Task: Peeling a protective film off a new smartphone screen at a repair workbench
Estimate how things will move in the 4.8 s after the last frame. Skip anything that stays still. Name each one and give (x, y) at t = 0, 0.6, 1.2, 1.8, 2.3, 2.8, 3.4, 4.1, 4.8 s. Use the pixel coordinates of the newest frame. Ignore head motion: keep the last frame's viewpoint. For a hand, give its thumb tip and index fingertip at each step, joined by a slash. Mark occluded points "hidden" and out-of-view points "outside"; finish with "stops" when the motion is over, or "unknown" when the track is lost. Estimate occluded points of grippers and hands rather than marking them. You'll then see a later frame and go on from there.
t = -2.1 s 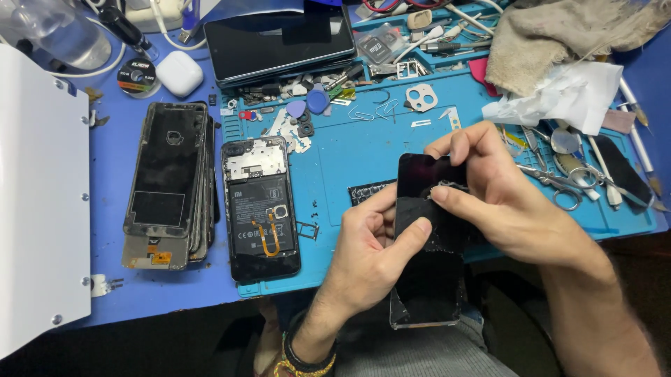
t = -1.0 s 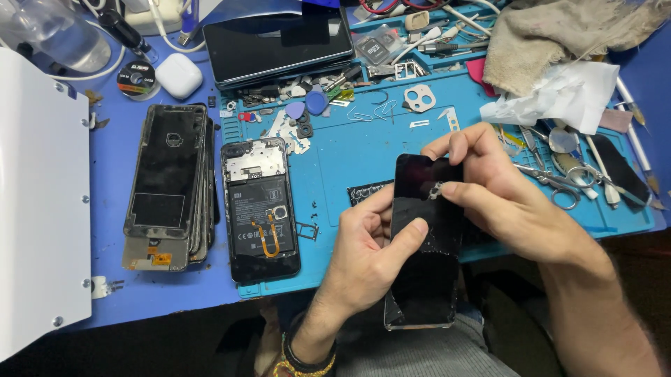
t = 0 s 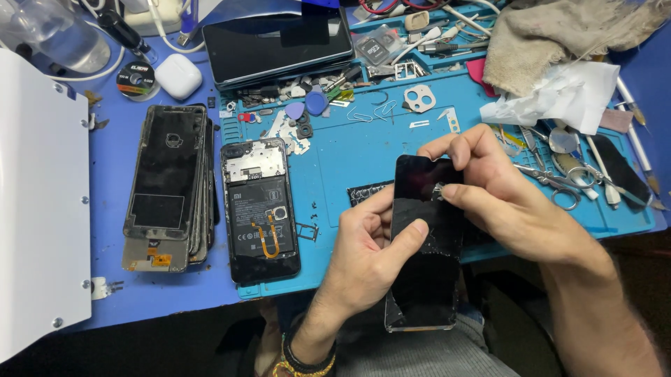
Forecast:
black smartphone screen panel: (425, 243) (425, 243) (424, 242) (424, 242) (423, 230) (418, 220) (417, 223) (420, 228) (421, 230)
left hand: (426, 224)/(432, 205) (427, 222)/(430, 212) (426, 222)/(430, 199) (423, 221)/(431, 201) (419, 212)/(413, 171) (414, 207)/(400, 173) (411, 209)/(410, 185) (415, 213)/(420, 189) (417, 215)/(419, 206)
right hand: (449, 190)/(461, 165) (455, 192)/(464, 162) (441, 176)/(449, 149) (437, 176)/(451, 151) (444, 167)/(453, 144) (431, 159)/(426, 151) (419, 167)/(407, 180) (422, 172)/(417, 188) (422, 174)/(423, 172)

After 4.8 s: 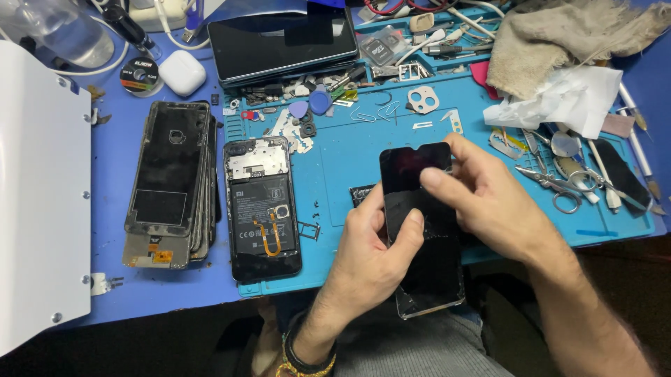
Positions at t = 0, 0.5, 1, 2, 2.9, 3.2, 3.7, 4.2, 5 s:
right hand: (425, 174)/(426, 172) (439, 178)/(453, 198) (425, 193)/(427, 159) (430, 190)/(429, 154) (461, 164)/(426, 148) (446, 174)/(419, 154) (437, 173)/(418, 148) (455, 159)/(426, 137) (438, 191)/(429, 143)

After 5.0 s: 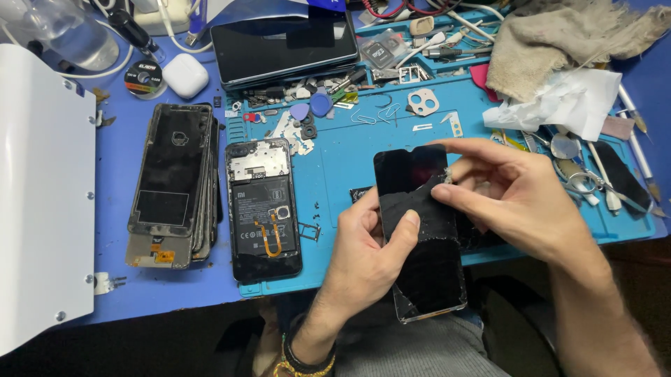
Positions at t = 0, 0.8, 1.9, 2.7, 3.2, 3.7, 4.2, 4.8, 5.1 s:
black smartphone screen panel: (419, 232) (422, 234) (402, 227) (368, 216) (374, 218) (417, 219) (413, 215) (420, 217) (415, 220)
left hand: (416, 214)/(420, 204) (419, 218)/(415, 219) (380, 218)/(387, 187) (338, 204)/(337, 157) (350, 205)/(351, 161) (415, 207)/(415, 196) (408, 203)/(410, 187) (417, 207)/(417, 184) (411, 207)/(415, 184)
right hand: (438, 192)/(429, 145) (444, 178)/(438, 149) (469, 157)/(482, 155) (416, 163)/(408, 151) (425, 168)/(426, 154) (457, 155)/(453, 187) (450, 179)/(457, 206) (462, 152)/(471, 199) (450, 178)/(445, 203)

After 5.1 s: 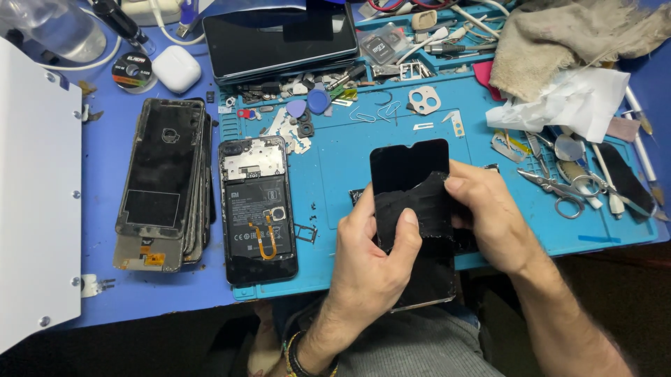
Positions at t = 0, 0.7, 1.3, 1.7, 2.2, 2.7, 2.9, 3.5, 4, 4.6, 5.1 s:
right hand: (453, 181)/(447, 207) (469, 172)/(426, 203) (448, 163)/(456, 216) (455, 179)/(454, 215) (444, 184)/(429, 198) (458, 172)/(438, 197) (440, 166)/(420, 190) (450, 181)/(453, 207) (453, 183)/(440, 205) (432, 171)/(432, 201) (416, 183)/(411, 193)

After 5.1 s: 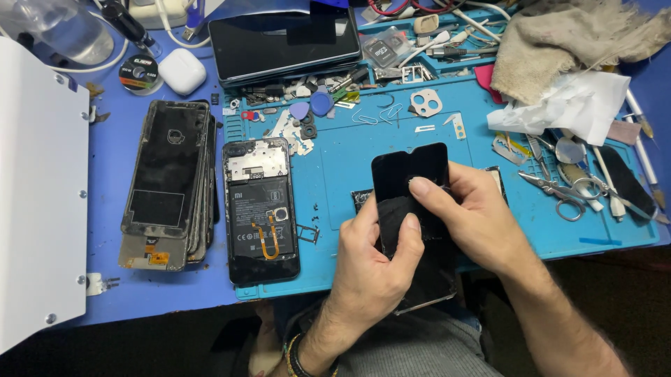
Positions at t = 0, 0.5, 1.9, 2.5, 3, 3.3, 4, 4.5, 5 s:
left hand: (415, 219)/(418, 197) (415, 219)/(421, 201) (413, 217)/(418, 209) (413, 216)/(418, 205) (415, 218)/(420, 200) (414, 220)/(415, 208) (414, 216)/(417, 203) (413, 217)/(417, 206) (405, 210)/(411, 197)
right hand: (416, 185)/(411, 195) (436, 174)/(429, 199) (442, 189)/(411, 195) (440, 194)/(408, 189) (432, 189)/(405, 174) (417, 183)/(403, 181) (409, 192)/(405, 182) (423, 186)/(405, 172) (431, 193)/(396, 172)

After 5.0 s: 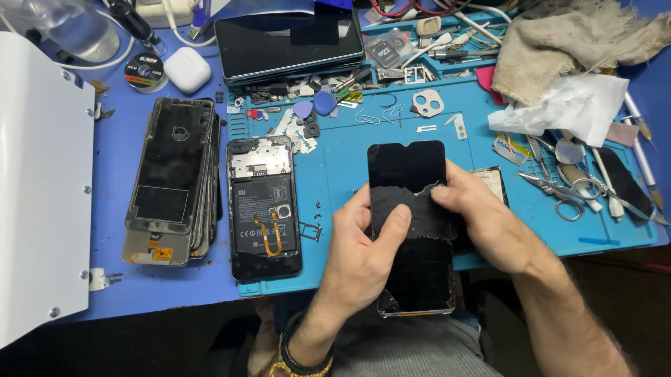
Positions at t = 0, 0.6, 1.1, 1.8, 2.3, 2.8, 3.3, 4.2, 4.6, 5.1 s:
left hand: (408, 207)/(414, 195) (406, 209)/(413, 207) (410, 211)/(414, 205) (405, 210)/(410, 204) (408, 212)/(413, 208) (407, 213)/(410, 210) (406, 210)/(414, 201) stops
right hand: (433, 191)/(398, 170) (439, 189)/(398, 177) (433, 187)/(405, 186) (450, 185)/(422, 204) (443, 191)/(424, 206) (433, 188)/(458, 212) (421, 193)/(424, 212) (487, 159)/(445, 179) (435, 184)/(451, 208) (454, 173)/(439, 200)

